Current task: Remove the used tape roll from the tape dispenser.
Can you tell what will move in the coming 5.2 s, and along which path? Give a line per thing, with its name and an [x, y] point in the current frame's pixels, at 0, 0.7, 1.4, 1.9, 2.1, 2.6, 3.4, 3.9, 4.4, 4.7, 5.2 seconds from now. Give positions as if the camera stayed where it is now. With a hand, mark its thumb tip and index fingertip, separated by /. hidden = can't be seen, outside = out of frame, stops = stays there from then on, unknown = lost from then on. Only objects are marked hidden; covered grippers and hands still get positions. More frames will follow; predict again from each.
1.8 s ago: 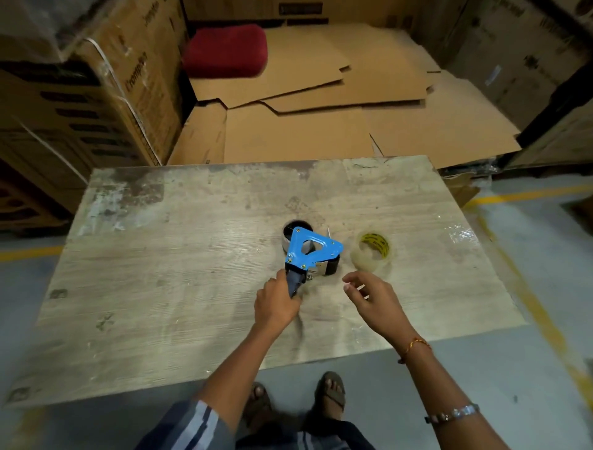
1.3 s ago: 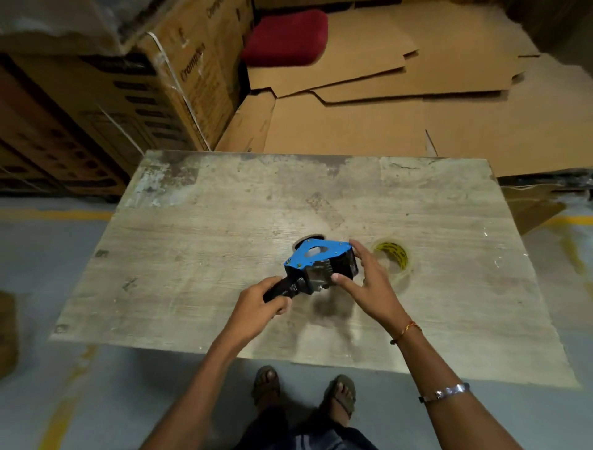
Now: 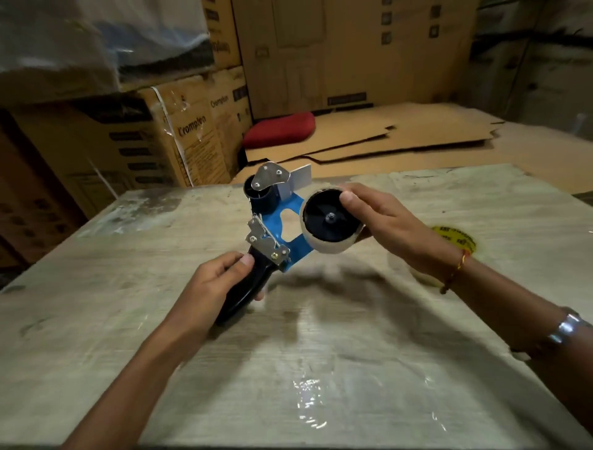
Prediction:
blue tape dispenser: [283, 232] [255, 373] [266, 311] [282, 283] [283, 280] [287, 284] [281, 278] [273, 289] stops
used white tape roll: [332, 220] [340, 296] [332, 319] [331, 303] [329, 298] [325, 303] [303, 316] [297, 325] stops
left hand: [254, 256]/[263, 274] [215, 443]/[234, 432] [235, 375]/[219, 319] [250, 312]/[248, 278] [252, 301]/[255, 276] [246, 279]/[247, 270] [273, 296]/[283, 279] [305, 374]/[293, 346] [295, 355]/[291, 327] [292, 351]/[288, 325] [291, 373]/[283, 326]
right hand: [345, 194]/[327, 192] [334, 350]/[348, 270] [326, 387]/[343, 287] [322, 350]/[333, 272] [309, 342]/[331, 266] [318, 330]/[328, 275] [316, 299]/[323, 318] [308, 361]/[306, 316] [309, 354]/[310, 320] [308, 360]/[311, 298] [294, 377]/[310, 286]

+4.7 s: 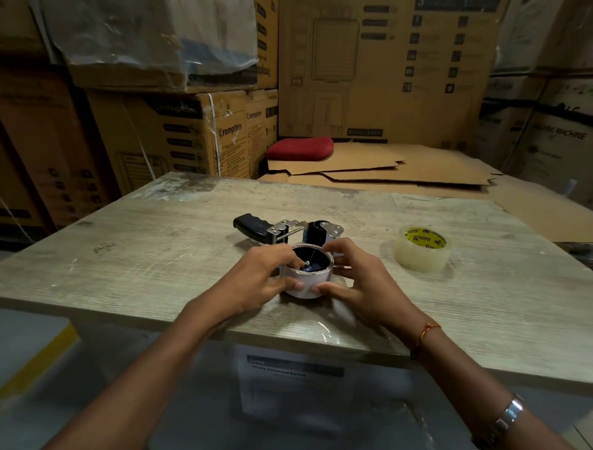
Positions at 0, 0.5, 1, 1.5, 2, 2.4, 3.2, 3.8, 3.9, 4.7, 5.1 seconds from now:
left hand: [302, 282]/[302, 266] [300, 294]/[297, 269] [300, 287]/[299, 263] [301, 283]/[301, 261] [312, 302]/[282, 224] [317, 307]/[278, 224] [321, 289]/[299, 248] [322, 292]/[299, 248] [322, 297]/[297, 249] [320, 288]/[300, 242] [321, 307]/[299, 246]
right hand: [313, 289]/[321, 250] [304, 291]/[322, 240] [308, 286]/[314, 240] [318, 271]/[322, 265] [311, 281]/[325, 265] [308, 280]/[324, 268] [312, 281]/[317, 242] [307, 284]/[318, 236] [305, 287]/[313, 240] [315, 277]/[322, 243] [315, 281]/[329, 269]

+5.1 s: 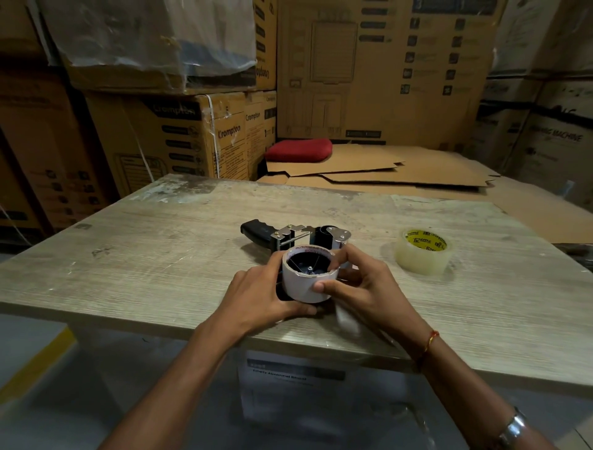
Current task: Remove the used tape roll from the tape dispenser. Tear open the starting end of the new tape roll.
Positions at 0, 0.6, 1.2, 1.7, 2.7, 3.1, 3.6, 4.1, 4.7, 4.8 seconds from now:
blue tape dispenser: [299, 239] [296, 236] [297, 239] [298, 240] [296, 236] [291, 233] [288, 246] [282, 237] stops
used white tape roll: [309, 274] [305, 266] [307, 274] [307, 272] [305, 269] [300, 266] [320, 229] [375, 292] [446, 303] [445, 304]
left hand: [323, 310]/[300, 249] [318, 300]/[295, 248] [319, 307]/[296, 253] [319, 307]/[299, 249] [317, 305]/[297, 251] [318, 304]/[294, 249] [314, 296]/[297, 242] [294, 272]/[286, 246] [421, 299]/[413, 276] [402, 276]/[406, 268]
right hand: [316, 284]/[330, 272] [313, 273]/[327, 262] [308, 290]/[330, 276] [312, 282]/[336, 276] [303, 282]/[331, 270] [299, 284]/[324, 266] [326, 233]/[348, 227] [376, 289]/[388, 262] [464, 289]/[460, 268] [476, 269]/[466, 261]

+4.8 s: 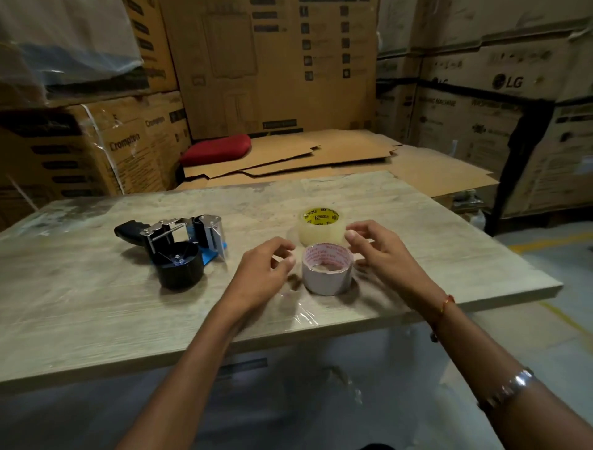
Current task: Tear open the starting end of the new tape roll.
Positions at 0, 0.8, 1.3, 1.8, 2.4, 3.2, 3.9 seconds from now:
clear tape roll with yellow core: [321, 225] [313, 210] [242, 242] [221, 283] [223, 282] [211, 281] [198, 278]
left hand: [292, 256]/[296, 247] [312, 213]/[290, 187] [233, 241]/[226, 218] [198, 286]/[213, 276] [208, 280]/[214, 272] [203, 278]/[200, 256] [184, 271]/[179, 249]
right hand: [348, 234]/[345, 228] [322, 214]/[325, 204] [268, 239]/[259, 219] [245, 272]/[232, 259] [239, 270]/[237, 255] [246, 267]/[250, 245] [207, 281]/[230, 253]

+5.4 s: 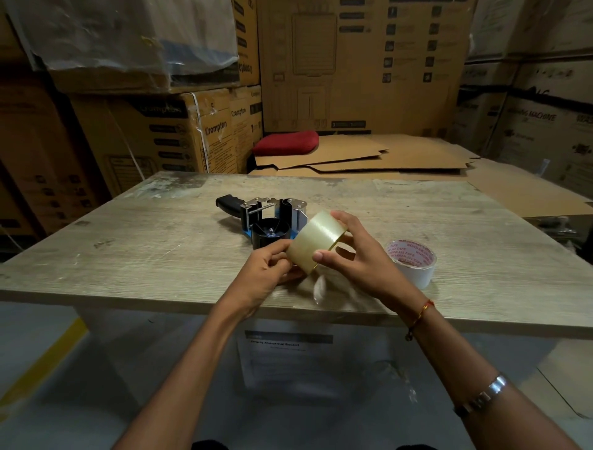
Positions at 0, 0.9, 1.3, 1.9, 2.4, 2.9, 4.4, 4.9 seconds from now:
clear tape roll with yellow core: [316, 242] [319, 252] [309, 253] [318, 252] [316, 250] [323, 249] [308, 256] [307, 256]
left hand: [294, 262]/[307, 249] [309, 272]/[320, 246] [309, 255]/[317, 232] [318, 262]/[317, 231] [322, 266]/[324, 241] [327, 260]/[330, 243] [309, 235]/[302, 237] [301, 223]/[295, 227]
right hand: [314, 254]/[327, 213] [338, 219]/[326, 243] [344, 218]/[334, 228] [333, 246]/[333, 246] [326, 245]/[329, 241] [335, 235]/[335, 233] [313, 229]/[311, 217] [313, 255]/[312, 261]

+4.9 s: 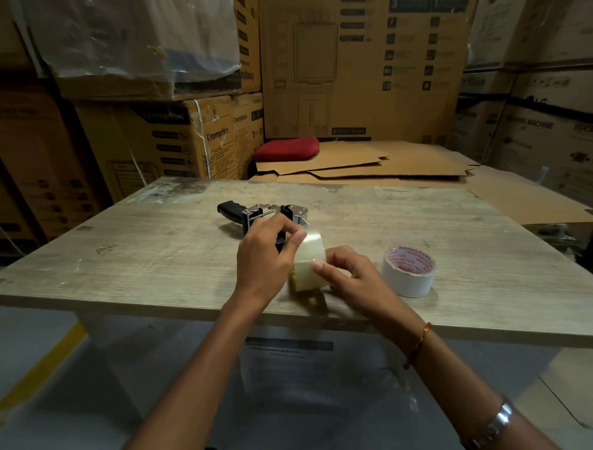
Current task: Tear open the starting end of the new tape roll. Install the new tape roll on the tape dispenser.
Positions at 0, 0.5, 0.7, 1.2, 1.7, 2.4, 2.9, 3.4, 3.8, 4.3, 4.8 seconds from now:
blue tape dispenser: [264, 215] [264, 215] [264, 215] [264, 215] [264, 215] [264, 215] [267, 223] [288, 244] [287, 247] stops
clear tape roll with yellow core: [309, 263] [310, 271] [322, 273] [324, 287] [320, 285] [320, 277] [313, 254] [337, 242] [329, 240] stops
left hand: [303, 230]/[297, 234] [283, 233]/[277, 244] [280, 240]/[279, 238] [282, 281]/[292, 256] [284, 282]/[287, 283] [277, 279]/[283, 271] [264, 249]/[269, 240] [307, 262]/[304, 249] [267, 245]/[259, 229] [270, 267]/[262, 243] [271, 265]/[264, 241]
right hand: [314, 262]/[313, 268] [306, 269]/[320, 239] [325, 244]/[321, 250] [326, 248]/[322, 255] [298, 305]/[311, 245] [326, 284]/[327, 255] [322, 255]/[325, 262] [353, 241]/[349, 250] [330, 246]/[340, 241] [313, 246]/[333, 239] [308, 249]/[343, 209]

